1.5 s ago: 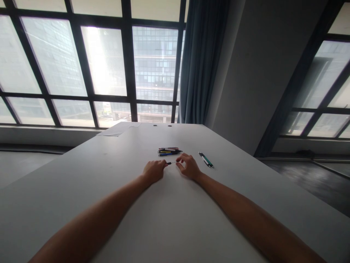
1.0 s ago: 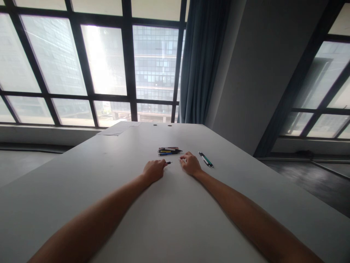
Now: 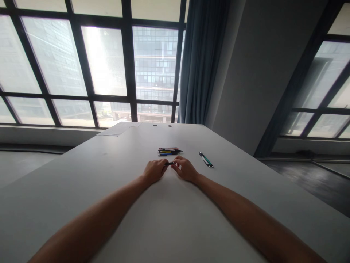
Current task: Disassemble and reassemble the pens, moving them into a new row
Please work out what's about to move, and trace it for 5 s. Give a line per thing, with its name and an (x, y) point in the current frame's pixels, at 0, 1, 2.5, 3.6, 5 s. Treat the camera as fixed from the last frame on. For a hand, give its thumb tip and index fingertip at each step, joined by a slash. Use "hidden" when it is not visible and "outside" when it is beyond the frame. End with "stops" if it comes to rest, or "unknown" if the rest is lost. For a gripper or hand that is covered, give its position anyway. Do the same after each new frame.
right hand: (172, 165)/(171, 165) (184, 159)/(183, 158) (182, 160)/(183, 161) (172, 164)/(171, 163) (184, 162)/(184, 163)

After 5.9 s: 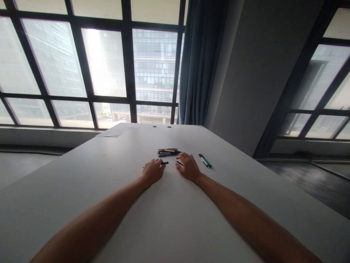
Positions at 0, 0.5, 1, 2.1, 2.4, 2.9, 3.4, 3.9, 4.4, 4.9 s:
black pen with white band: (164, 164) (168, 164) (172, 162) (169, 164) (168, 164) (168, 164) (169, 166) (168, 164) (166, 163) (162, 161)
left hand: (165, 165)/(163, 165) (167, 165)/(171, 161) (164, 165)/(167, 161) (164, 165)/(164, 159) (163, 165)/(160, 164) (163, 165)/(161, 163) (165, 166)/(165, 160) (168, 165)/(170, 164) (165, 164)/(169, 162) (158, 167)/(164, 159)
right hand: (177, 163)/(177, 160) (172, 166)/(172, 163) (180, 160)/(179, 160) (177, 163)/(177, 162) (185, 158)/(183, 158) (180, 163)/(178, 162) (174, 169)/(174, 169) (173, 163)/(173, 163) (180, 163)/(180, 165) (181, 159)/(180, 160)

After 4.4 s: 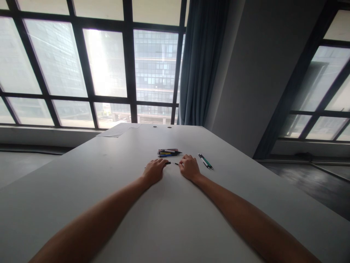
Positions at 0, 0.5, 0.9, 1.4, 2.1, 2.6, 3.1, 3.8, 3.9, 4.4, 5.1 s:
black pen with white band: (166, 164) (162, 161) (162, 161) (157, 164) (156, 165) (154, 165) (155, 165) stops
thin pen refill: (177, 164) (178, 160) (178, 160) (174, 162) hidden hidden (172, 164) stops
left hand: (165, 165)/(169, 162) (158, 168)/(164, 159) (157, 167)/(163, 159) (161, 167)/(168, 162) (161, 166)/(172, 158) (166, 166)/(172, 162) (167, 166)/(169, 164) (166, 166)/(168, 165) (166, 166)/(168, 165) (168, 167)/(170, 166) (169, 167)/(171, 166)
right hand: (180, 163)/(180, 165) (181, 159)/(180, 160) (181, 160)/(179, 161) (177, 161)/(175, 163) (184, 160)/(182, 159) (183, 161)/(184, 163) (178, 163)/(177, 164) (175, 164)/(174, 165) (175, 164)/(174, 165) (173, 164)/(172, 166) (172, 165)/(171, 167)

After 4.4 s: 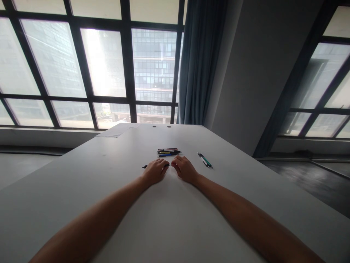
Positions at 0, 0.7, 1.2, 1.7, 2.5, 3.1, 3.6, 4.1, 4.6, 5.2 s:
right hand: (173, 164)/(171, 165) (171, 165)/(171, 166) (184, 159)/(181, 156) (182, 161)/(180, 162) (172, 167)/(171, 166) stops

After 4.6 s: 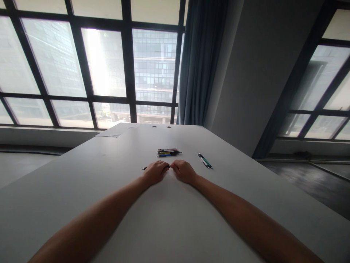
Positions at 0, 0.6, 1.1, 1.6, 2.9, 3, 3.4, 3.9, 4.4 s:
black pen with white band: (157, 167) (157, 167) (157, 168) (158, 168) (170, 165) (170, 164) (168, 166) (172, 165) (184, 163)
left hand: (168, 168)/(170, 167) (169, 168)/(170, 167) (169, 168)/(170, 168) (170, 169)/(171, 167) (166, 166)/(166, 166) (166, 166)/(166, 166) (170, 169)/(169, 165) (169, 169)/(168, 169) (170, 172)/(162, 171)
right hand: (171, 166)/(171, 167) (171, 167)/(171, 167) (171, 166)/(171, 168) (171, 166)/(172, 168) (176, 161)/(178, 168) (177, 160)/(177, 165) (170, 167)/(164, 161) (176, 169)/(167, 163) (170, 169)/(177, 170)

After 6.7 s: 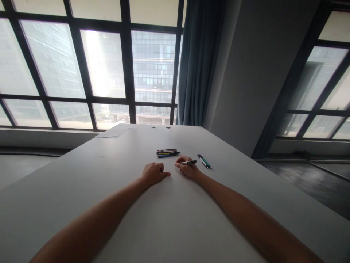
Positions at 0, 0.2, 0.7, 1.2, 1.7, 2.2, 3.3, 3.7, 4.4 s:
black pen with white band: (188, 163) (188, 162) (187, 162) (174, 169) (174, 166) (189, 150) (206, 159) stops
left hand: (170, 173)/(162, 173) (170, 173)/(162, 173) (170, 173)/(162, 173) (175, 182)/(179, 171) (174, 179)/(179, 173) (169, 173)/(176, 163) (169, 172)/(169, 174) stops
right hand: (175, 164)/(177, 163) (176, 166)/(178, 166) (175, 166)/(176, 167) (176, 164)/(174, 152) (177, 163)/(173, 151) (188, 149)/(187, 142) (208, 159)/(206, 157) (207, 159)/(205, 156) (179, 155)/(176, 152)

